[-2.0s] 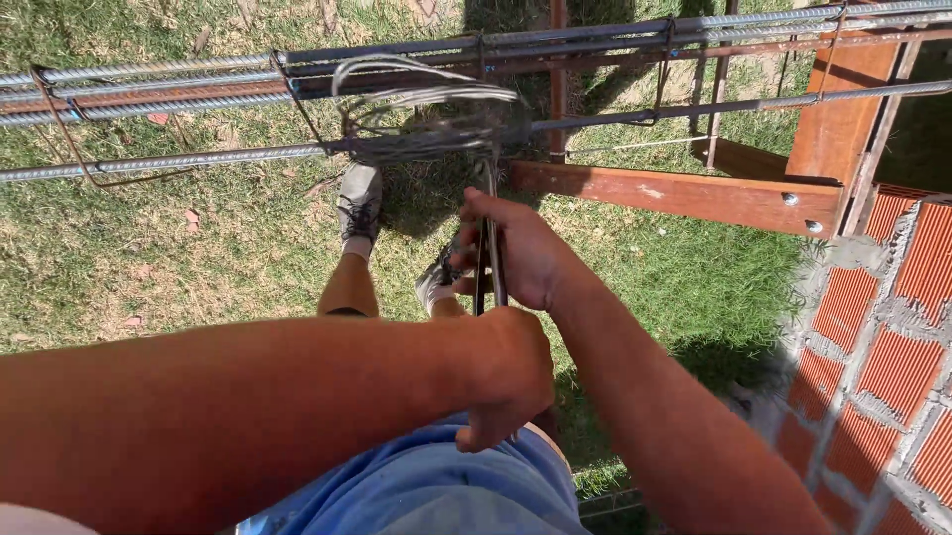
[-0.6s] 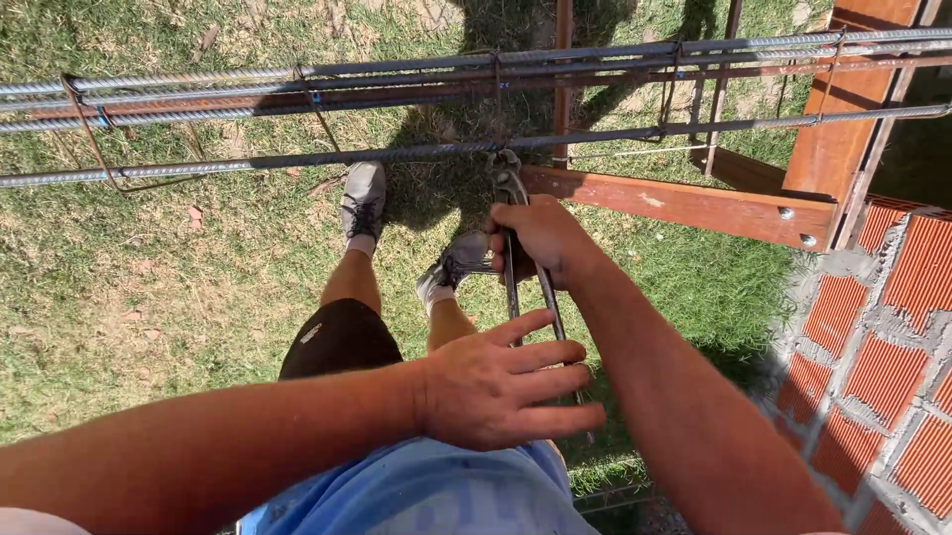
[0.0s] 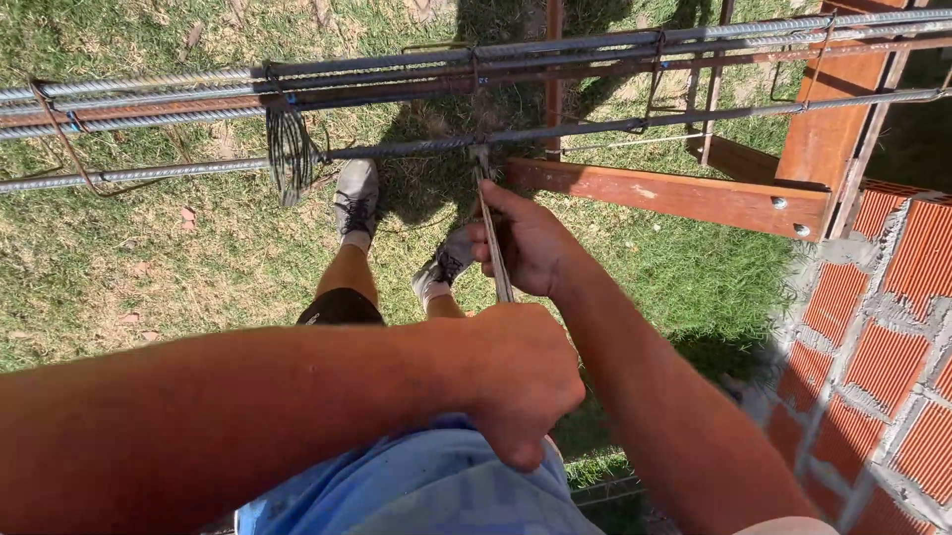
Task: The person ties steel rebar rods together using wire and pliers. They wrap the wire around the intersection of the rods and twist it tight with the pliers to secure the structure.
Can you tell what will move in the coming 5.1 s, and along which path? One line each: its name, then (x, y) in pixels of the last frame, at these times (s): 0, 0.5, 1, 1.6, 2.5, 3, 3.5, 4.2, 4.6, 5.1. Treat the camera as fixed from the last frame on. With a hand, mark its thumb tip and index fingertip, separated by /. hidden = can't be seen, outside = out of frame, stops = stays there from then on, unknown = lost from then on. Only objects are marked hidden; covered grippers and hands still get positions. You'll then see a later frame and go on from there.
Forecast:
long steel pliers: (495, 256) (514, 261) (502, 260) (513, 262) (525, 266) (560, 329) outside hidden hidden hidden
coil of tie wire: (290, 149) (483, 16) (655, 146) (559, 140) (453, 133) (346, 221) hidden outside outside outside
left hand: (539, 451)/(523, 410) (567, 459)/(591, 421) (511, 450)/(505, 440) (571, 464)/(563, 422) (451, 207)/(419, 177) (350, 238)/(339, 225) outside outside outside outside
right hand: (477, 182)/(471, 214) (471, 204)/(473, 225) (466, 209)/(482, 208) (478, 183)/(480, 222) (484, 198)/(491, 193) (535, 324)/(523, 313) outside outside outside outside

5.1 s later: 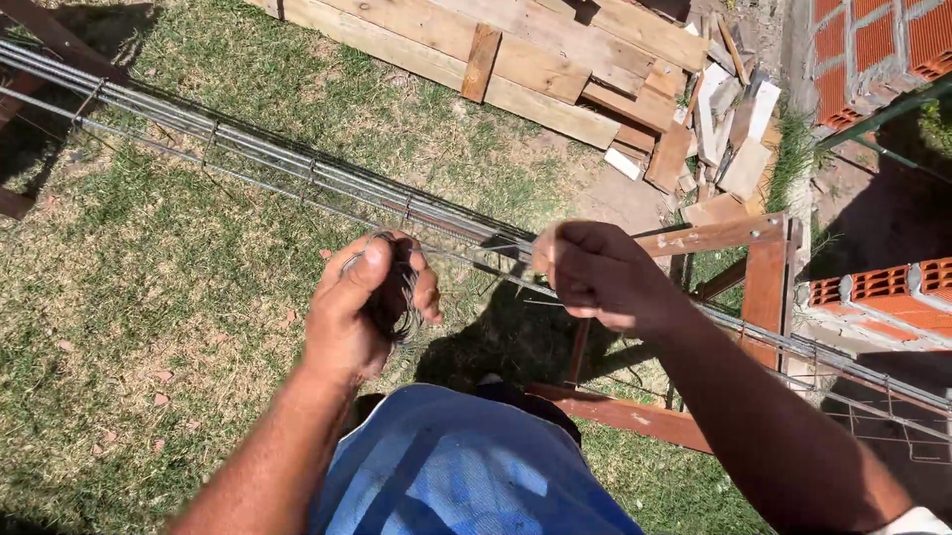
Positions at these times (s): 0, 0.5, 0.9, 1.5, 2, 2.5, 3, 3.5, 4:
coil of tie wire: (393, 290) (424, 381) (440, 441) (426, 377) hidden hidden hidden (504, 340) (517, 347)
left hand: (371, 240)/(419, 258) (452, 338)/(446, 378) (476, 404)/(455, 425) (497, 332)/(507, 317) (440, 359)/(441, 346) (486, 312)/(475, 297) (495, 285)/(493, 284) (491, 278)/(486, 273) (499, 281)/(491, 275)
right hand: (548, 246)/(541, 271) (551, 294)/(572, 308) (580, 325)/(609, 328) (523, 305)/(529, 315) (500, 266)/(504, 266) (495, 270)/(508, 261) (487, 268)/(497, 258) (491, 264)/(493, 257) (505, 266)/(493, 219)

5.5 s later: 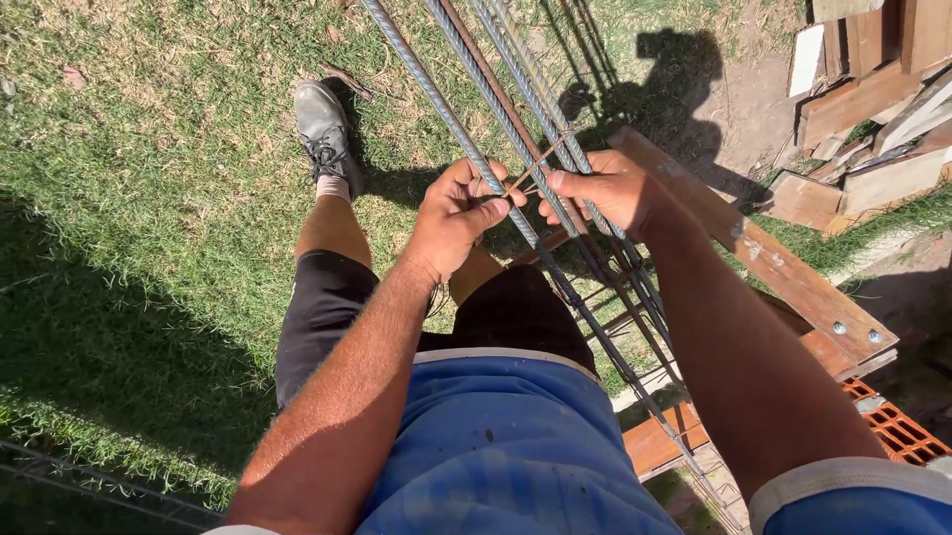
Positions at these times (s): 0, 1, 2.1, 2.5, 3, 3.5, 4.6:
coil of tie wire: (436, 300) hidden hidden (328, 311) hidden hidden (299, 340)
left hand: (512, 205)/(507, 178) (518, 209)/(509, 180) (396, 171)/(414, 152) (281, 192)/(285, 157) (458, 310)/(461, 351) (400, 321)/(432, 286) (366, 236)/(373, 230)
right hand: (547, 180)/(550, 192) (575, 171)/(580, 168) (575, 167)/(586, 159) (612, 72)/(604, 43) (484, 247)/(515, 255) (677, 134)/(700, 142) (522, 174)/(536, 158)

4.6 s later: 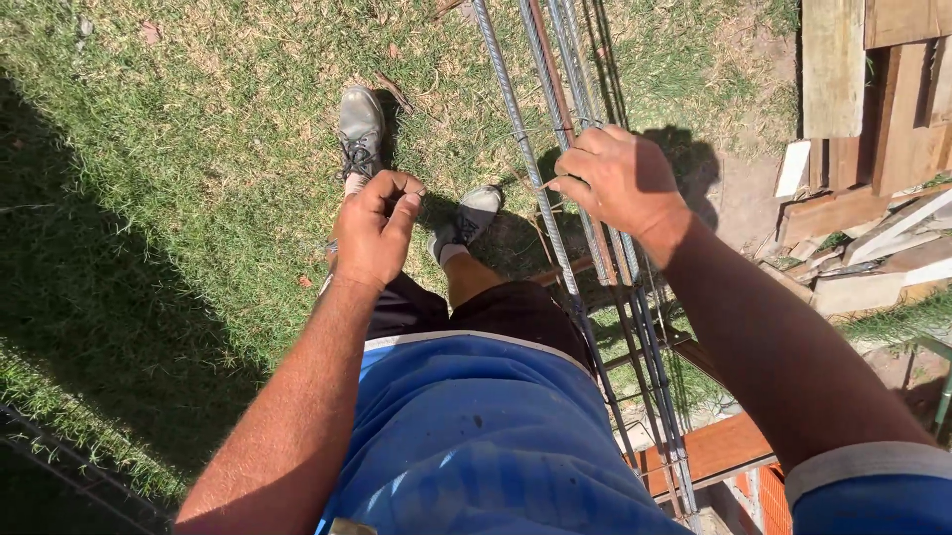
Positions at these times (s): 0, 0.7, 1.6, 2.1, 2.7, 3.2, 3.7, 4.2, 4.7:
coil of tie wire: (330, 275) (359, 295) (419, 225) (438, 220) (440, 215) (442, 212) (435, 206) (446, 230) (457, 254)
left hand: (412, 198)/(420, 194) (389, 243)/(399, 234) (460, 223)/(477, 222) (487, 210)/(500, 207) (486, 198)/(498, 198) (536, 202)/(531, 173) (542, 185)/(532, 173) (542, 186)/(528, 181) (537, 188)/(525, 183)
right hand: (554, 179)/(568, 169) (553, 175)/(567, 168) (551, 176)/(561, 125) (553, 176)/(566, 126) (549, 173)/(564, 126) (549, 169)/(590, 140) (555, 162)/(580, 164) (580, 140)/(602, 142) (595, 124)/(614, 119)

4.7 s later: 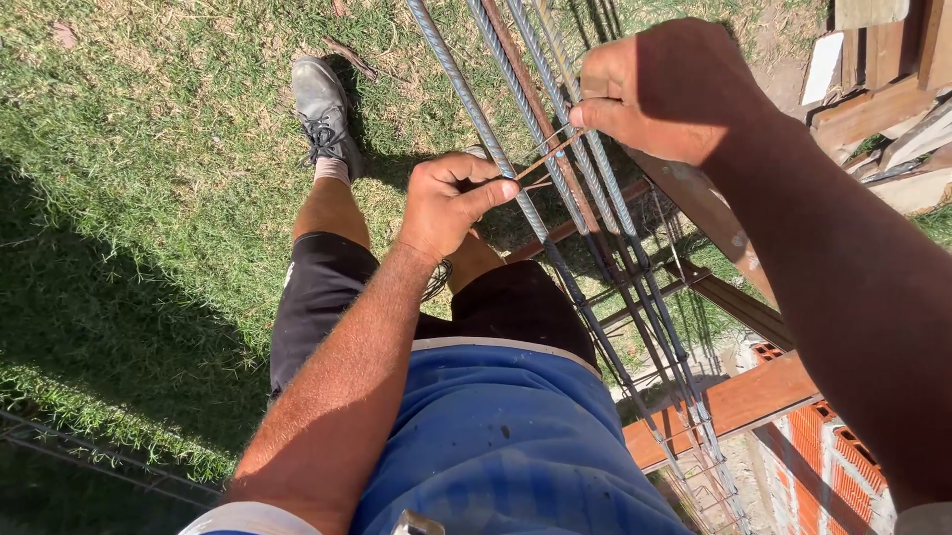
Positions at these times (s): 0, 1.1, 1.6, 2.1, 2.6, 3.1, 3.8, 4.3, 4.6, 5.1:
coil of tie wire: (434, 278) (358, 242) (350, 233) (339, 216) (359, 212) hidden hidden hidden hidden hidden
left hand: (514, 189)/(500, 184) (517, 180)/(497, 171) (523, 179)/(498, 168) (509, 191)/(481, 194) (496, 195)/(484, 187) (492, 198)/(478, 185) (489, 196)/(479, 177) (489, 187)/(476, 178) (499, 185)/(480, 178) (505, 188)/(483, 181)
right hand: (572, 109)/(596, 96) (598, 142)/(595, 163) (566, 163)/(580, 177) (485, 239)/(476, 250) (476, 207)/(485, 208) (502, 223)/(532, 190) (569, 244)/(517, 186) (552, 219)/(540, 195) (533, 200)/(536, 172) (537, 214)/(549, 222)

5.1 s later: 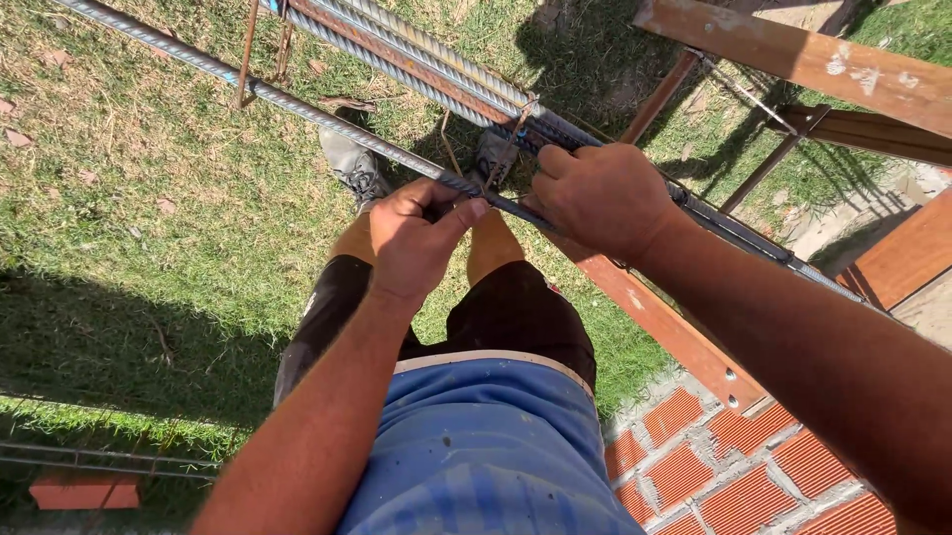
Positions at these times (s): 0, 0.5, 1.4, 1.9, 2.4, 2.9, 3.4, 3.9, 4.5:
coil of tie wire: hidden hidden (341, 304) (292, 269) (303, 268) (310, 276) (283, 282) (234, 319) (648, 259)
left hand: (487, 202)/(466, 204) (483, 199)/(461, 200) (497, 202)/(453, 200) (475, 179)/(436, 204) (485, 196)/(462, 199) (490, 196)/(460, 194) (480, 195)/(452, 196) (447, 192)/(434, 195) (543, 221)/(561, 229)
right hand: (543, 196)/(558, 197) (549, 183)/(558, 186) (505, 176)/(539, 175) (534, 153)/(546, 164) (526, 157)/(552, 181) (508, 170)/(536, 191) (482, 233)/(465, 234) (444, 227)/(425, 234) (425, 203)/(406, 207)

